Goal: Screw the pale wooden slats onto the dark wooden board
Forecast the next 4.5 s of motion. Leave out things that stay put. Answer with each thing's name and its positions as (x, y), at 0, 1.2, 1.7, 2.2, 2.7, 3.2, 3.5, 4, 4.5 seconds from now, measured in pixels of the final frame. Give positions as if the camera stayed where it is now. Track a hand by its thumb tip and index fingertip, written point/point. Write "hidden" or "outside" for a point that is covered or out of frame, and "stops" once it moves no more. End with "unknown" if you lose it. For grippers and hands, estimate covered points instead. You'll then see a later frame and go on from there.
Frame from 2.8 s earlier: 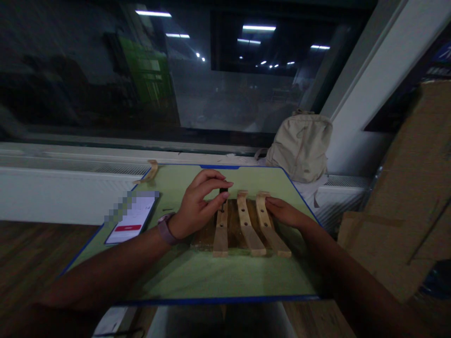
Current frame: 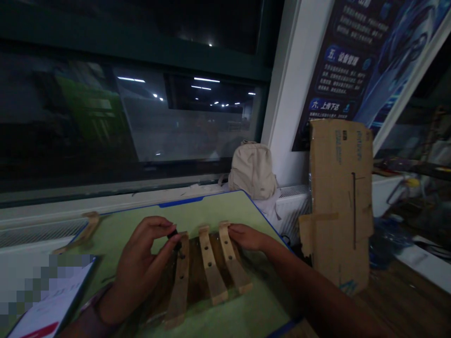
left hand: (175, 236)/(174, 233) (171, 238)/(183, 226) (173, 235)/(181, 222) (177, 236)/(183, 226) (180, 236)/(183, 226) (176, 234)/(179, 227) (175, 232)/(180, 222) stops

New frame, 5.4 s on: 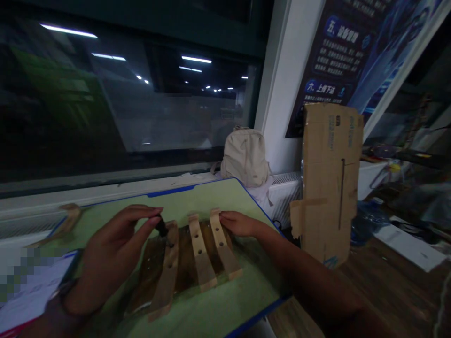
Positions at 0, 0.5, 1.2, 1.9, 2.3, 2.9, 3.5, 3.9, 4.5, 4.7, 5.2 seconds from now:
left hand: (159, 220)/(160, 215) (162, 225)/(170, 214) (159, 220)/(165, 210) (160, 224)/(165, 213) (163, 227)/(168, 214) (164, 224)/(169, 212) (160, 222)/(163, 209) (158, 222)/(161, 209) (162, 224)/(163, 215) (155, 220)/(159, 205) (154, 219)/(160, 210)
right hand: (217, 219)/(217, 229) (216, 218)/(214, 228) (216, 218)/(211, 227) (214, 226)/(214, 229) (215, 229)/(212, 229) (218, 232)/(208, 218) (217, 227)/(209, 218) (218, 216)/(212, 220) (217, 222)/(211, 222) stops

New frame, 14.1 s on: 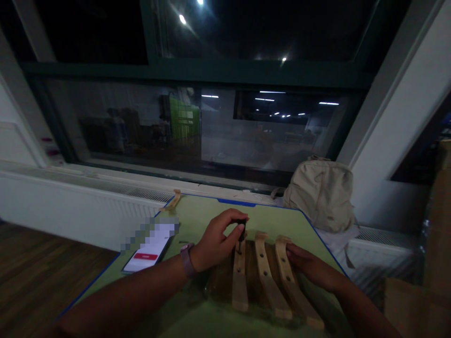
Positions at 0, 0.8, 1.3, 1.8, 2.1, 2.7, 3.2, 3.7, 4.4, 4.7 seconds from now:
left hand: (242, 226)/(247, 220) (240, 223)/(247, 214) (244, 226)/(248, 217) (248, 228)/(247, 222) (247, 230)/(254, 223) (244, 226)/(252, 218) (247, 233)/(251, 227) (249, 232)/(249, 227) (250, 233)/(247, 228) (242, 226)/(249, 223)

